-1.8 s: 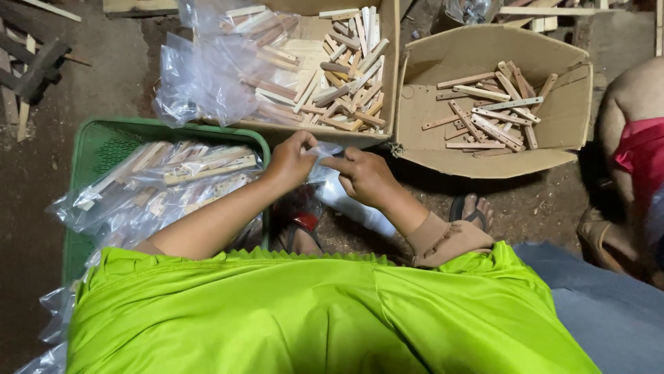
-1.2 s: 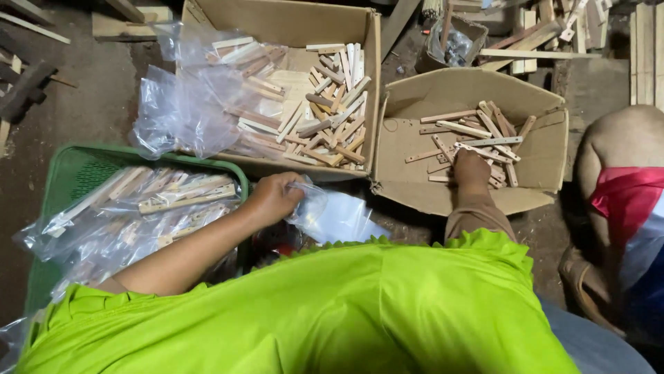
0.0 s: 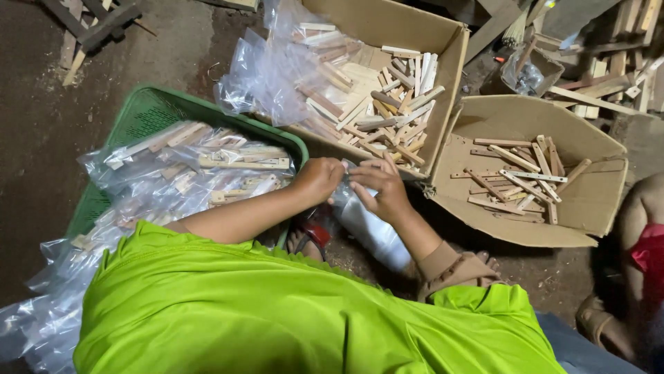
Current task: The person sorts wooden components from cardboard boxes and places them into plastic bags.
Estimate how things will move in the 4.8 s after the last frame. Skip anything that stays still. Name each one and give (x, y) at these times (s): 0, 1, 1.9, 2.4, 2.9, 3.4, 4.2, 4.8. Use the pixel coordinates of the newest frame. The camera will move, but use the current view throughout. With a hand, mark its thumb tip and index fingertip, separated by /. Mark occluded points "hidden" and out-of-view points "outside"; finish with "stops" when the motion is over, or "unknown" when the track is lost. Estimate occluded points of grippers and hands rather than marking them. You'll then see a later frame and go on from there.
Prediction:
clear plastic bag: (342, 192) (327, 171) (339, 180) (401, 168) (393, 170) (369, 117) hidden hidden
pale wooden sticks: hidden (394, 111) (344, 183) hidden hidden hidden hidden hidden
left hand: (345, 166)/(341, 185) (324, 148)/(329, 163) (340, 147)/(348, 148) (370, 212)/(378, 199) (362, 228)/(366, 218) (383, 99)/(384, 106) unknown
right hand: (350, 182)/(348, 180) (388, 115)/(405, 87) (351, 196)/(360, 192) (434, 120)/(439, 131) (448, 133)/(447, 136) (440, 133)/(434, 128) (354, 225)/(353, 227) (382, 221)/(380, 217)

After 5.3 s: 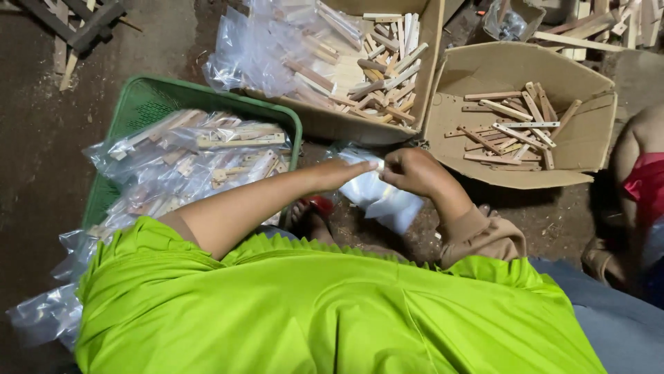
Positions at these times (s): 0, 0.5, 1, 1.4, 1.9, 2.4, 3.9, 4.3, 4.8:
clear plastic bag: (368, 182) (376, 164) (377, 176) (368, 155) (372, 170) (368, 146) (353, 97) (358, 96) (351, 95)
bunch of drilled wooden sticks: hidden hidden hidden hidden hidden hidden (501, 129) (501, 101) (411, 74)
left hand: (372, 157)/(352, 174) (375, 152)/(380, 155) (380, 149)/(379, 126) (365, 147)/(367, 147) (369, 154)/(372, 155) (356, 149)/(352, 139) (336, 81)/(339, 85) (337, 75)/(342, 78) (343, 71)/(350, 72)
right hand: (383, 173)/(390, 176) (396, 153)/(406, 94) (390, 140)/(397, 161) (357, 162)/(362, 167) (375, 142)/(383, 148) (391, 139)/(387, 141) (493, 123)/(494, 127) (493, 106)/(497, 105) (451, 64)/(468, 47)

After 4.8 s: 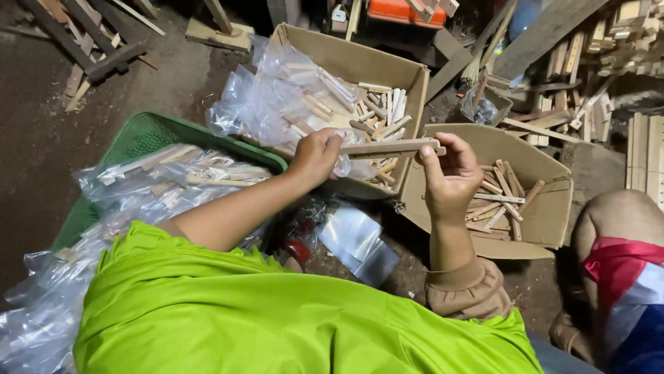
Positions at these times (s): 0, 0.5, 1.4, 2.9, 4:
clear plastic bag: (340, 156) (347, 170) (326, 149) (322, 148) (341, 181)
bunch of drilled wooden sticks: (392, 149) (355, 163) hidden hidden hidden
short wooden sticks: hidden hidden (358, 121) (350, 121) (346, 173)
left hand: (335, 135)/(341, 135) (350, 144)/(354, 151) (322, 138)/(326, 134) (315, 135)/(320, 135) (343, 149)/(349, 156)
right hand: (426, 146)/(441, 134) (352, 162)/(351, 159) (373, 144)/(372, 139) (350, 137)/(348, 130) (346, 182)/(343, 177)

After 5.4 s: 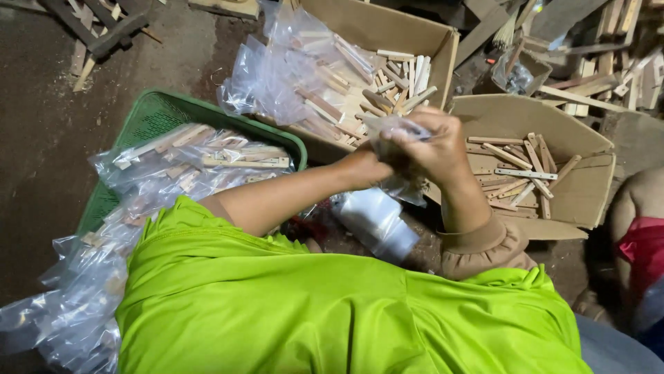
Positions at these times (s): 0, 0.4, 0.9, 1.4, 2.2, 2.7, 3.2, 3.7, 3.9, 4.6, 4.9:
clear plastic bag: (399, 156) (353, 93) (285, 78) hidden hidden hidden hidden hidden hidden hidden hidden
clear plastic bag: hidden hidden (370, 211) (390, 221) (381, 166) (385, 176) (383, 199) (383, 186) (378, 192) (350, 180) (346, 151)
bunch of drilled wooden sticks: hidden hidden hidden hidden hidden hidden hidden hidden hidden (522, 172) (503, 171)
left hand: (406, 179)/(394, 175) (350, 72)/(354, 76) (257, 62)/(260, 53) (392, 228)/(405, 195) (335, 144)/(332, 123) (364, 159)/(346, 163) (384, 172)/(381, 186) (390, 188)/(380, 177) (376, 178)/(376, 171) (348, 168)/(345, 170) (340, 137)/(335, 134)
right hand: (394, 138)/(402, 135) (385, 179)/(388, 181) (368, 222)/(367, 221) (403, 219)/(402, 214) (438, 182)/(440, 179) (425, 174)/(453, 154) (398, 183)/(405, 179) (399, 188)/(396, 182) (395, 201)/(383, 192) (544, 179)/(544, 177) (518, 176)/(516, 175)

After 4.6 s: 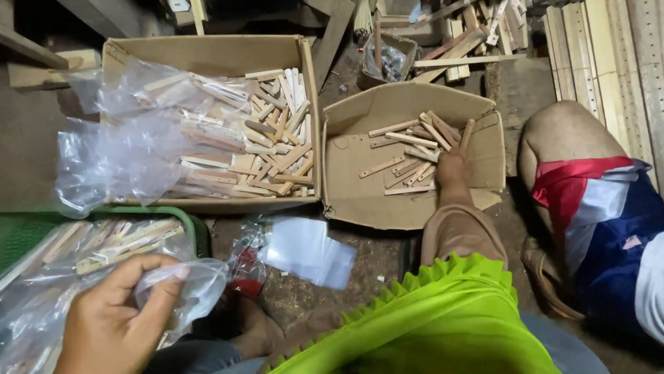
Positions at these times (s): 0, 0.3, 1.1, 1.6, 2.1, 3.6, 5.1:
clear plastic bag: (187, 291) (167, 262) (171, 279) (202, 250) (212, 264) (177, 261) (192, 237)
bunch of drilled wooden sticks: (425, 154) (409, 158) (375, 183) (272, 202) (219, 268) hidden hidden
left hand: (177, 280)/(178, 280) (147, 253)/(144, 248) (154, 268)/(164, 255) (187, 233)/(203, 243) (210, 236)/(221, 244) (156, 234)/(167, 236) (169, 214)/(176, 211)
right hand: (446, 156)/(447, 152) (424, 159)/(423, 156) (371, 202)/(370, 196) (307, 220)/(303, 193) (246, 278)/(229, 265) (269, 153)/(270, 150) (293, 183)/(290, 174)

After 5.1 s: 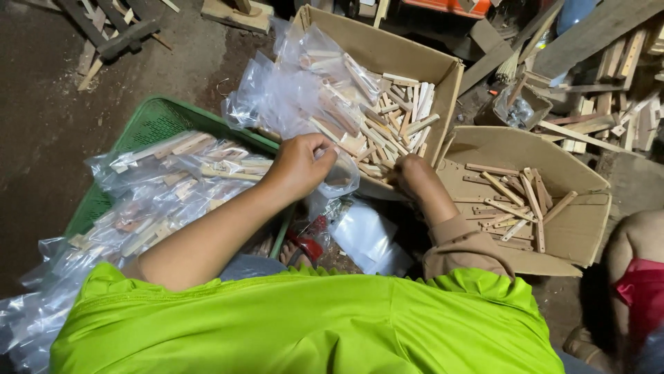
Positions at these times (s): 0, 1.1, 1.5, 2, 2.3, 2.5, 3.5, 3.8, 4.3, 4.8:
clear plastic bag: (337, 179) (335, 203) (339, 192) (338, 193) (351, 202) (355, 224) (407, 230) (387, 258) (362, 175) (348, 169)
short wooden stick: (394, 166) (352, 200) hidden hidden hidden hidden hidden hidden hidden hidden
short wooden stick: hidden hidden (386, 172) (395, 181) (361, 198) hidden hidden hidden hidden hidden
left hand: (332, 153)/(335, 154) (346, 171)/(348, 176) (339, 165)/(340, 170) (340, 163)/(342, 166) (362, 176)/(365, 179) (374, 188)/(381, 190) (367, 278)/(372, 263) (388, 297)/(394, 272) (373, 170)/(375, 162) (298, 122)/(301, 118)
right hand: (396, 178)/(395, 170) (362, 200)/(366, 173) (385, 173)/(386, 175) (424, 179)/(424, 167) (365, 207)/(362, 200) (356, 241)/(349, 231) (461, 189)/(474, 169) (457, 216)/(470, 210) (340, 249)/(346, 234) (388, 210)/(384, 189)

